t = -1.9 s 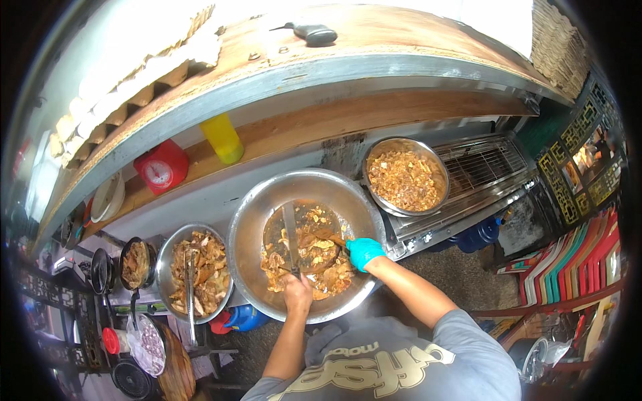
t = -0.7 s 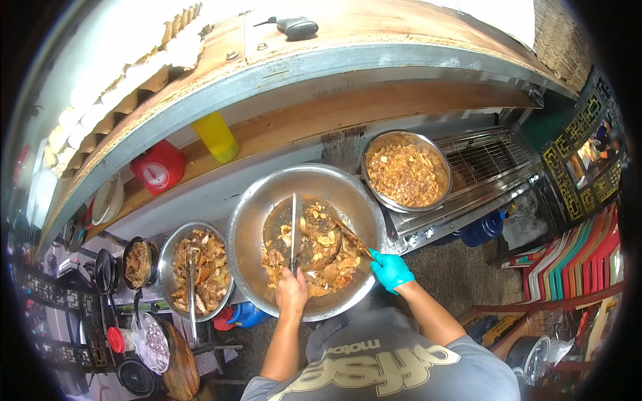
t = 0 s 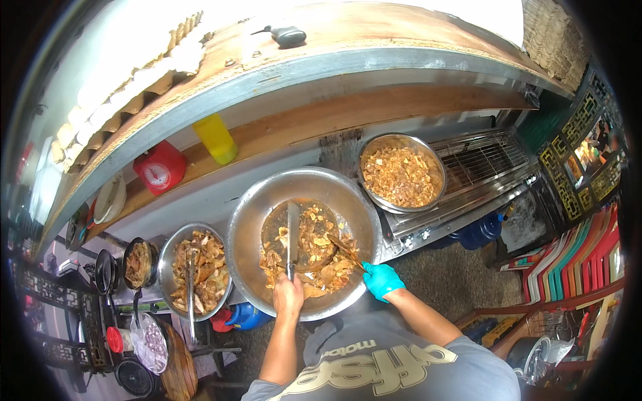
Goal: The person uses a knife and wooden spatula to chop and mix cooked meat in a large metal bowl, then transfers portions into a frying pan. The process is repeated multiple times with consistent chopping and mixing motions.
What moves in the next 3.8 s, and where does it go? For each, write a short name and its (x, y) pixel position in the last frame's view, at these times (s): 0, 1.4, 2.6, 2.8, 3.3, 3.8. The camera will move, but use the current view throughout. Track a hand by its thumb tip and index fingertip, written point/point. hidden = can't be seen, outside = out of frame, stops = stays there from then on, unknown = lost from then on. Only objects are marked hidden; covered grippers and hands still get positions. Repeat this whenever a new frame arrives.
steel cleaver with black handle: (293, 235) (295, 218) (292, 228) (304, 245) (294, 238) (302, 242)
wooden spatula: (345, 251) (321, 256) (333, 262) (333, 262) (339, 258) (345, 247)
left hand: (295, 276)/(287, 280) (294, 258)/(284, 260) (298, 272)/(291, 277) (300, 277)/(293, 280) stops
right hand: (366, 275)/(363, 264) (344, 270)/(341, 265) (357, 278)/(358, 278) (357, 279)/(357, 279) (362, 275)/(364, 276) (365, 264)/(364, 262)

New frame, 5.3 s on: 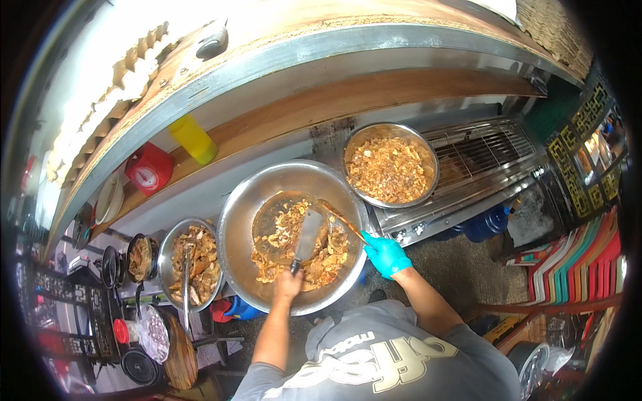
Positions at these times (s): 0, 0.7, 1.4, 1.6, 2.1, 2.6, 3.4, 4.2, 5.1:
steel cleaver with black handle: (307, 239) (255, 231) (277, 233) (280, 232) (289, 234) (294, 233) (299, 227) (274, 234) (282, 236)
wooden spatula: (342, 220) (325, 219) (320, 218) (322, 229) (321, 247) (335, 227) (368, 231) (328, 226) (318, 227)
left hand: (299, 271)/(291, 272) (275, 266)/(268, 269) (285, 269)/(279, 273) (289, 269)/(283, 273) (294, 270)/(289, 273) (296, 267)/(291, 269) (302, 267)/(297, 268) (294, 266)/(291, 266) (289, 268)/(280, 269)
right hand: (368, 248)/(363, 233) (341, 239)/(334, 232) (341, 233)/(340, 227) (342, 247)/(341, 238) (348, 262)/(344, 252) (367, 257)/(363, 241) (389, 256)/(383, 241) (340, 248)/(339, 241) (340, 244)/(337, 235)

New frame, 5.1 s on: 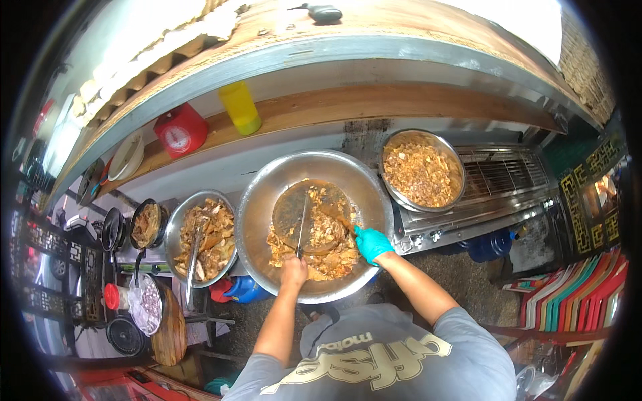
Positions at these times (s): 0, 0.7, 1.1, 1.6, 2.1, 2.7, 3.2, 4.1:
steel cleaver with black handle: (303, 223) (309, 227) (311, 221) (307, 219) (320, 226) (324, 233) (327, 242) (332, 268)
wooden spatula: (341, 220) (347, 230) (345, 243) (353, 249) (344, 250) (376, 245) (366, 215) (368, 212)
left hand: (305, 256)/(296, 256) (299, 257)/(289, 258) (301, 257)/(292, 258) (303, 255)/(294, 256) (302, 256)/(293, 253) (307, 261)/(297, 259) (318, 268)/(313, 268) (265, 378)/(269, 381)
right hand: (360, 239)/(357, 230) (357, 256)/(359, 249) (362, 272)/(363, 260) (370, 277)/(371, 268) (359, 275)/(362, 271) (384, 283)/(389, 268) (392, 243)/(388, 226) (402, 234)/(393, 219)

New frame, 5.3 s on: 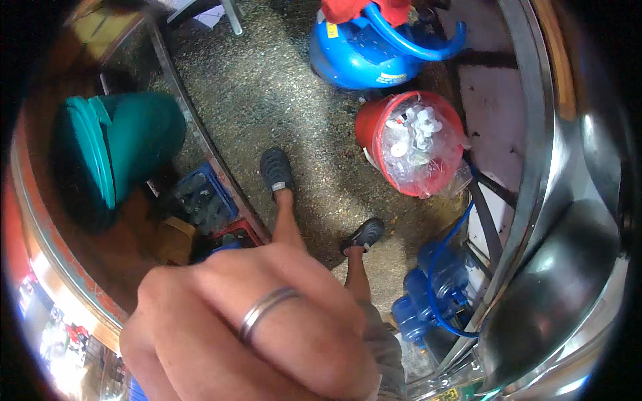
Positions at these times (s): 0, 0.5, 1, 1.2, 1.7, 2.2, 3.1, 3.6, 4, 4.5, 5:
steel cleaver with black handle: (509, 352) (509, 352) (509, 352) (509, 352) (509, 352) (509, 352) (509, 352) (522, 343) (548, 333) (584, 259) (559, 279)
wooden spatula: hidden hidden hidden (528, 337) (531, 334) (529, 335) (520, 327) (523, 319) (502, 338) (523, 324) (533, 325)
white tissue: hidden (376, 355) outside hidden hidden hidden hidden hidden hidden hidden hidden
left hand: outside/(398, 400) (385, 285)/(382, 275) outside unknown
right hand: (498, 377)/(506, 372) (492, 385)/(500, 379) (501, 371)/(508, 359) (499, 363)/(507, 354) (499, 355)/(508, 350) (502, 356)/(508, 348) (492, 345)/(501, 341) (490, 341)/(504, 333) (480, 355)/(495, 344) (506, 340)/(518, 326) (498, 353)/(513, 340)

